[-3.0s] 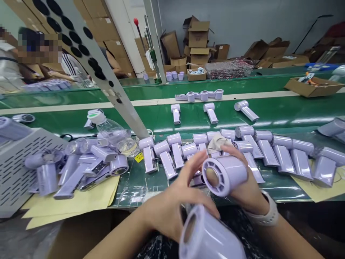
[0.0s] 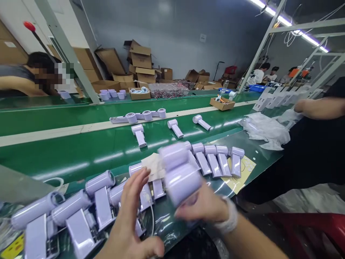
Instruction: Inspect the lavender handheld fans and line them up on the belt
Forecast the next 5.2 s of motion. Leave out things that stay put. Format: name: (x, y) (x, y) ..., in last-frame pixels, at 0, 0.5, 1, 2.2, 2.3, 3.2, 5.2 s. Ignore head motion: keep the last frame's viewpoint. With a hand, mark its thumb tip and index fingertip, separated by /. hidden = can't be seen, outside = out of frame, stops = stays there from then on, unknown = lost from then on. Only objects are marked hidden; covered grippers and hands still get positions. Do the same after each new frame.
lavender handheld fan: (184, 184) (247, 134) hidden hidden hidden hidden hidden
lavender handheld fan: (174, 157) (245, 124) hidden hidden hidden hidden hidden
lavender handheld fan: (175, 128) (175, 128) (170, 128) hidden hidden hidden outside
lavender handheld fan: (202, 122) (202, 122) (175, 121) outside outside outside hidden
white charging cable: (153, 216) (153, 216) (153, 216) outside outside outside outside
right hand: (178, 209)/(177, 160) (217, 126)/(218, 124) (174, 131)/(178, 131) outside outside outside unknown

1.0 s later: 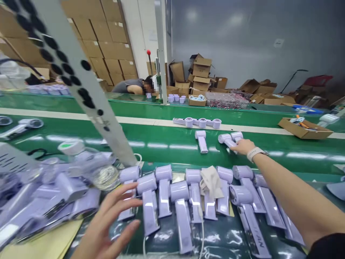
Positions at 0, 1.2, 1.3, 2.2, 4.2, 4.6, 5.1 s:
lavender handheld fan: (227, 142) (149, 196) (151, 200) (135, 207) (179, 242) (143, 196) (185, 209)
lavender handheld fan: (238, 137) (167, 196) (168, 197) (161, 196) hidden (220, 219) (222, 227)
white charging cable: (203, 234) outside outside outside outside stops
left hand: (130, 219)/(137, 204) (99, 225)/(154, 218) (99, 232)/(154, 220) (66, 253)/(133, 239) outside/(151, 223) (157, 255)/(160, 211) outside/(195, 233)
right hand: (230, 147)/(234, 147) outside outside outside unknown

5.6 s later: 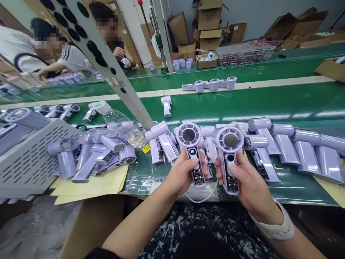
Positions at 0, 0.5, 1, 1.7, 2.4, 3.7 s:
white wiping cloth: (237, 134) (237, 134) (237, 134) (228, 128) (233, 129) hidden
lavender handheld fan: (192, 150) (200, 152) (196, 154) (187, 163) (188, 167) (209, 159)
lavender handheld fan: (230, 155) (230, 153) (231, 153) (206, 161) (209, 171) (243, 161)
left hand: (202, 161)/(200, 151) (209, 163)/(206, 158) (204, 164)/(204, 157) (173, 149)/(196, 169) (175, 149)/(195, 177) (224, 176)/(217, 151)
right hand: (228, 162)/(222, 154) (228, 159)/(221, 151) (229, 159)/(221, 149) (230, 133)/(222, 136) (226, 130)/(220, 127) (246, 151)/(230, 164)

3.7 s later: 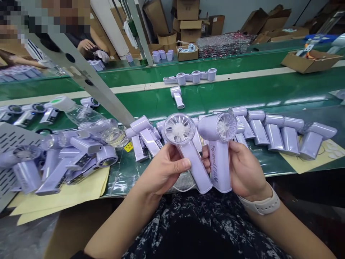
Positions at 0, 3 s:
lavender handheld fan: (187, 148) (160, 169)
lavender handheld fan: (219, 147) (192, 147)
left hand: (199, 162)/(196, 140) (134, 135)/(179, 123)
right hand: (222, 137)/(208, 151) (197, 173)/(204, 121)

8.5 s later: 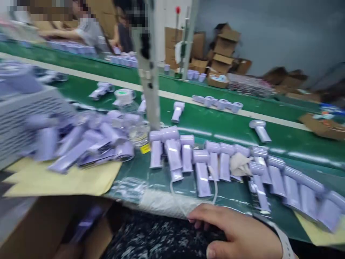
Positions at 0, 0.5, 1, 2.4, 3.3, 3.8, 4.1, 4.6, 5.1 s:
white charging cable: (215, 194) (215, 194) (215, 194) (214, 233) (211, 241) (209, 239) (210, 235) (210, 224) (210, 224)
lavender handheld fan: (260, 129) (214, 115) (192, 109) (218, 148) (211, 153) (228, 159) (209, 146) (266, 173) (258, 182)
lavender handheld fan: (177, 111) (177, 111) (182, 112) (197, 150) (189, 161) (194, 170) (189, 153) (194, 153) (224, 169)

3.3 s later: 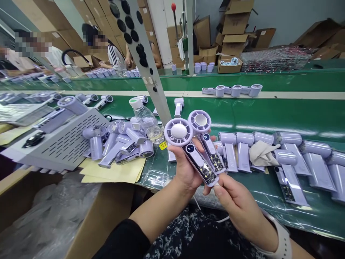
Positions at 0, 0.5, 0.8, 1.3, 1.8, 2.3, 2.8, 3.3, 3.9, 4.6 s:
white charging cable: (221, 220) (220, 218) (221, 215) (220, 206) stops
lavender handheld fan: (205, 138) (215, 140) (204, 132) (274, 154) (262, 163) (264, 170) (262, 168) (264, 167) (266, 170) (274, 172)
lavender handheld fan: (189, 147) (192, 155) (188, 141) (197, 141) (227, 154) (217, 152) (222, 155) (225, 157) (223, 157) (225, 158)
left hand: (170, 138)/(199, 151) (170, 160)/(207, 164) (177, 140)/(200, 145) (206, 154)/(206, 140) (238, 179)/(232, 165) (226, 164)/(219, 155) (230, 169)/(226, 165) (233, 169)/(228, 165) (235, 177)/(225, 165) (237, 177)/(229, 167)
right hand: (213, 185)/(207, 196) (225, 174)/(223, 196) (232, 174)/(230, 185) (255, 167)/(250, 160) (249, 179)/(239, 164) (252, 176)/(243, 174) (249, 174)/(239, 177) (251, 172)/(244, 175) (256, 174)/(245, 172) (265, 174)/(253, 171)

